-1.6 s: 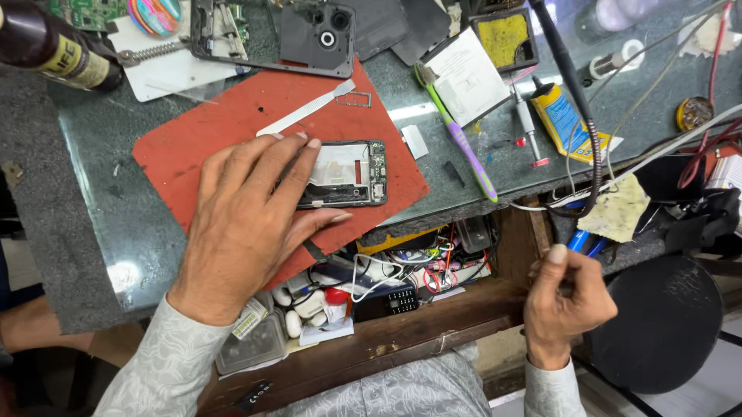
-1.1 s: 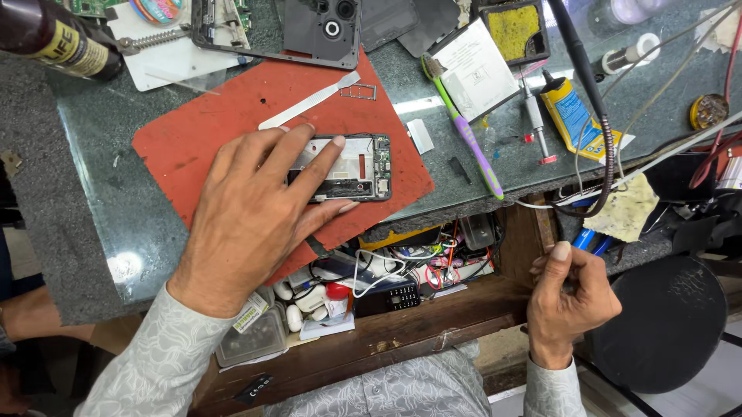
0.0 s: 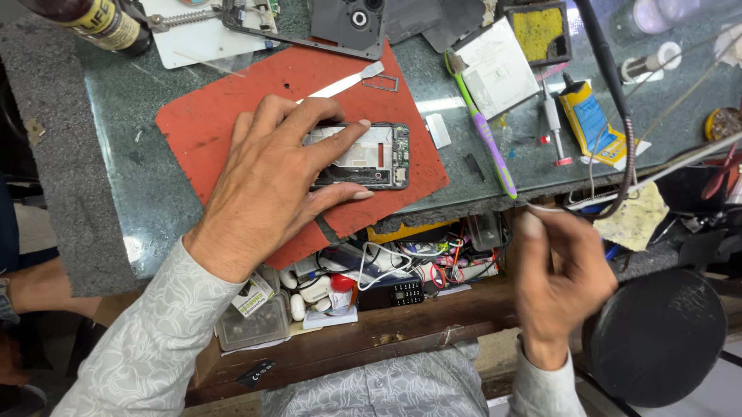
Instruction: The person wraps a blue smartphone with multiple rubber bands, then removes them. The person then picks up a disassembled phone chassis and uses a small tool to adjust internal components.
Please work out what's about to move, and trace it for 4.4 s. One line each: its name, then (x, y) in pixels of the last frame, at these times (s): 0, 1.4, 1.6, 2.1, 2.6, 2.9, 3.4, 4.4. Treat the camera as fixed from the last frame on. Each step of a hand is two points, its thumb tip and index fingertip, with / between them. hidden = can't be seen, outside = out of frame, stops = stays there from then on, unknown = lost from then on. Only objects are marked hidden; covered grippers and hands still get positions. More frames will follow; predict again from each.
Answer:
left hand: (363, 202)/(364, 130) (363, 198)/(364, 120) (361, 197)/(363, 119) (360, 196)/(364, 119) (360, 201)/(366, 123) (360, 204)/(370, 125) (359, 200)/(373, 126) (399, 196)/(377, 127)
right hand: (535, 218)/(542, 215) (411, 129)/(415, 84) (411, 127)/(417, 82) (412, 132)/(410, 93) (425, 129)/(420, 94) (436, 125)/(432, 92) (437, 124)/(431, 89) (432, 121)/(426, 90)

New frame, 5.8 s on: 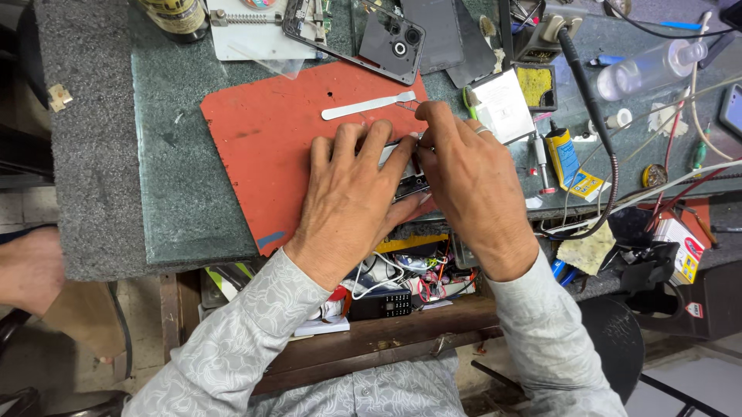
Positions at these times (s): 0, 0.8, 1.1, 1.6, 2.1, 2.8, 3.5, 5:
disassembled phone chassis: (381, 177) (378, 178) (379, 177) (378, 177) (379, 176) (388, 175) stops
left hand: (423, 198)/(407, 136) (419, 200)/(407, 139) (413, 202)/(407, 139) (414, 200)/(408, 138) (420, 199)/(412, 135) (422, 198)/(418, 135) (427, 197)/(426, 134) (421, 197)/(421, 139)
right hand: (427, 150)/(425, 115) (432, 145)/(451, 115) (422, 158)/(433, 121) (424, 148)/(437, 119) (437, 144)/(453, 121) (442, 149)/(446, 141) (457, 154)/(451, 143) (457, 175)/(444, 145)

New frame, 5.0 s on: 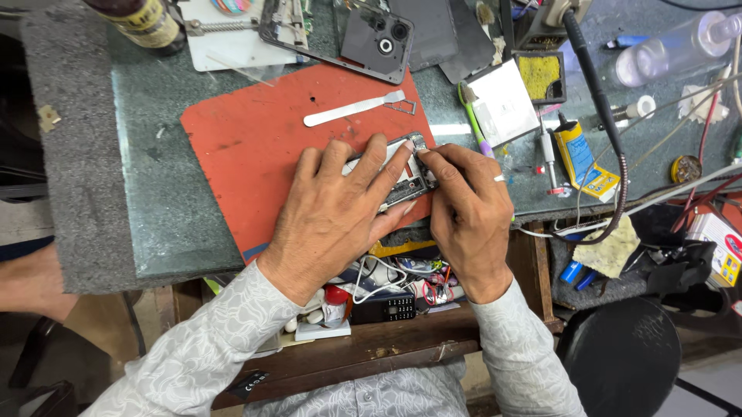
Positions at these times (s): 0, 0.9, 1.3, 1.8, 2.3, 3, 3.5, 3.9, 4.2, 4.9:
right hand: (445, 181)/(428, 151) (440, 162)/(437, 146) (428, 154)/(431, 149) (425, 151)/(427, 147) (422, 155)/(430, 155) (432, 151)/(430, 148) (424, 149)/(430, 149) stops

